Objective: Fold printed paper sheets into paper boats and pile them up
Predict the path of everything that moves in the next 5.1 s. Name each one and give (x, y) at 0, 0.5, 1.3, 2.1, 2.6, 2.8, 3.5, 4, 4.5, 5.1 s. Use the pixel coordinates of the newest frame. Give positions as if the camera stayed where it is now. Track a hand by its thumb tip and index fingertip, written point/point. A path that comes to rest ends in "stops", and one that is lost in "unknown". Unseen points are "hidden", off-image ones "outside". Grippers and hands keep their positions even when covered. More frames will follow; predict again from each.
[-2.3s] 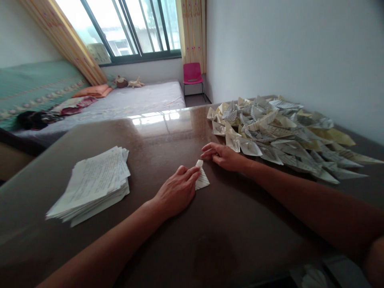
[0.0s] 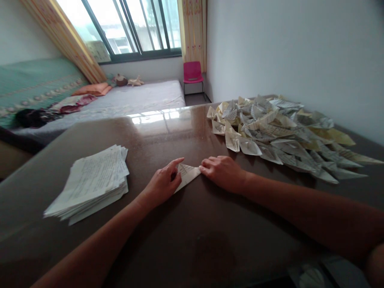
folded printed paper boat: (187, 175) (186, 177) (187, 180) (188, 180) (185, 175) (182, 168) (180, 165) stops
left hand: (180, 174)/(184, 159) (172, 164)/(176, 166) (173, 191)/(172, 193) (181, 200)/(183, 198) (173, 193)/(178, 189) (170, 182)/(173, 182) (171, 182)/(174, 179) (166, 173)/(169, 172) (166, 179)/(170, 179) (168, 181)/(172, 178)
right hand: (207, 173)/(205, 172) (209, 177)/(207, 177) (210, 178)/(205, 175) (207, 182)/(208, 179) (201, 174)/(204, 172) (197, 169)/(200, 168) (196, 173)/(188, 167) (197, 170)/(191, 169) (193, 175)/(191, 175) (189, 171)/(183, 168)

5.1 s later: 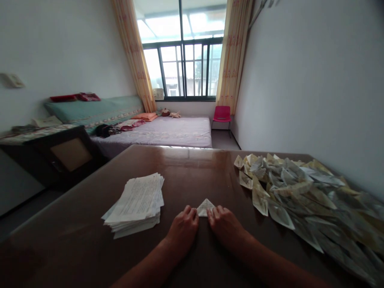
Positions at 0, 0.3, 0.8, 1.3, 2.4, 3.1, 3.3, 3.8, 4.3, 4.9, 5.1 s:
folded printed paper boat: (206, 209) (205, 208) (205, 208) (203, 206) (203, 205) (206, 211) (208, 211) (207, 213) (208, 214) (212, 215) (211, 215)
left hand: (195, 223)/(198, 220) (195, 224)/(198, 221) (199, 225)/(198, 227) (197, 214)/(200, 211) (202, 214)/(204, 192) (202, 212)/(206, 193) (202, 212)/(207, 193) (197, 211)/(203, 211) (200, 213)/(204, 217) (206, 221)/(213, 219) (204, 219)/(212, 219)
right hand: (215, 219)/(209, 213) (215, 219)/(209, 213) (208, 221)/(208, 214) (206, 215)/(203, 209) (209, 208)/(200, 199) (211, 213)/(204, 199) (211, 212)/(205, 202) (218, 214)/(210, 209) (219, 216)/(213, 214) (216, 210)/(206, 202) (217, 211)/(207, 204)

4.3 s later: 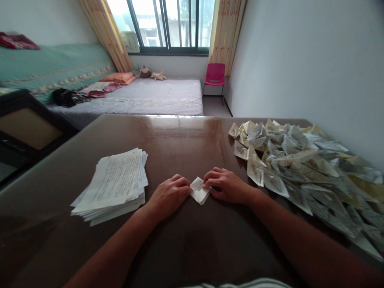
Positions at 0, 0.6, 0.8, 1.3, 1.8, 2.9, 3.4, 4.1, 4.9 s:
left hand: (190, 192)/(194, 194) (196, 199)/(205, 195) (195, 197)/(203, 196) (196, 200)/(204, 198) (196, 201)/(200, 199) (193, 190)/(193, 192) (192, 185)/(192, 183) (195, 199)/(200, 189) (197, 193)/(200, 183)
right hand: (211, 191)/(204, 190) (208, 185)/(197, 178) (209, 186)/(197, 180) (213, 178)/(200, 174) (209, 197)/(200, 190) (207, 186)/(204, 187) (205, 182)/(204, 182) (211, 194)/(201, 184) (202, 190)/(205, 185)

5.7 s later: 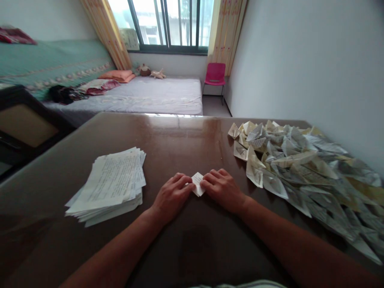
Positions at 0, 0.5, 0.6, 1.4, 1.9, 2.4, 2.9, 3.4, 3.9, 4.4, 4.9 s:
left hand: (193, 190)/(196, 189) (191, 181)/(194, 177) (191, 180)/(194, 175) (188, 191)/(197, 182) (185, 192)/(192, 185) (189, 185)/(195, 177) (194, 185)/(198, 176) (195, 188)/(197, 171) (189, 185)/(191, 184) (190, 195)/(197, 190) (188, 202)/(198, 187)
right hand: (203, 188)/(204, 187) (207, 181)/(205, 180) (206, 182)/(205, 178) (210, 190)/(203, 181) (214, 192)/(210, 189) (201, 185)/(197, 175) (200, 187)/(194, 178) (199, 185)/(194, 179) (204, 184)/(199, 181) (206, 190)/(201, 189) (203, 191)/(195, 180)

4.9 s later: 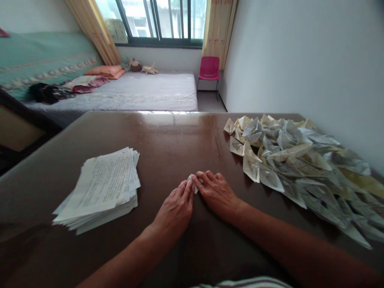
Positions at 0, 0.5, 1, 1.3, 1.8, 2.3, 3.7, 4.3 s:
left hand: (186, 201)/(196, 186) (187, 192)/(194, 186) (192, 185)/(191, 169) (193, 184)/(194, 186) (192, 182)/(194, 184) (185, 177)/(186, 177) (198, 191)/(198, 175) (191, 182)/(194, 177)
right hand: (201, 189)/(192, 178) (197, 190)/(190, 178) (196, 185)/(194, 179) (198, 183)/(198, 189) (198, 182)/(199, 186) (203, 175)/(202, 178) (199, 184)/(197, 180) (200, 180)/(197, 182)

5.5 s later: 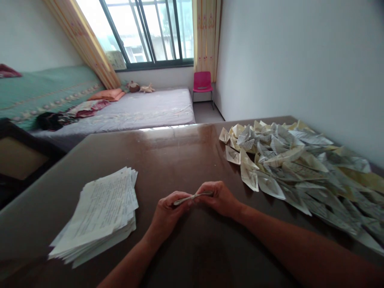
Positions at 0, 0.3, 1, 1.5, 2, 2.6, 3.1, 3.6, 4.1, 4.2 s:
folded printed paper boat: (193, 198) (192, 197) (190, 193) (190, 193) (191, 194) (189, 192) (192, 197) (194, 203) (233, 136) (277, 123)
left hand: (192, 203)/(192, 201) (190, 201)/(190, 203) (184, 198)/(185, 197) (186, 199)/(183, 197) (188, 201)/(185, 201) (180, 202)/(182, 194) (179, 204)/(182, 203) (185, 208)/(189, 208) (176, 200)/(183, 192) (173, 200)/(180, 193)
right hand: (196, 200)/(196, 201) (194, 201)/(194, 200) (196, 198)/(197, 195) (198, 197)/(197, 195) (198, 199)/(197, 193) (202, 194)/(202, 188) (203, 192)/(202, 190) (196, 205)/(195, 206) (244, 140)/(240, 140) (281, 123)/(280, 126)

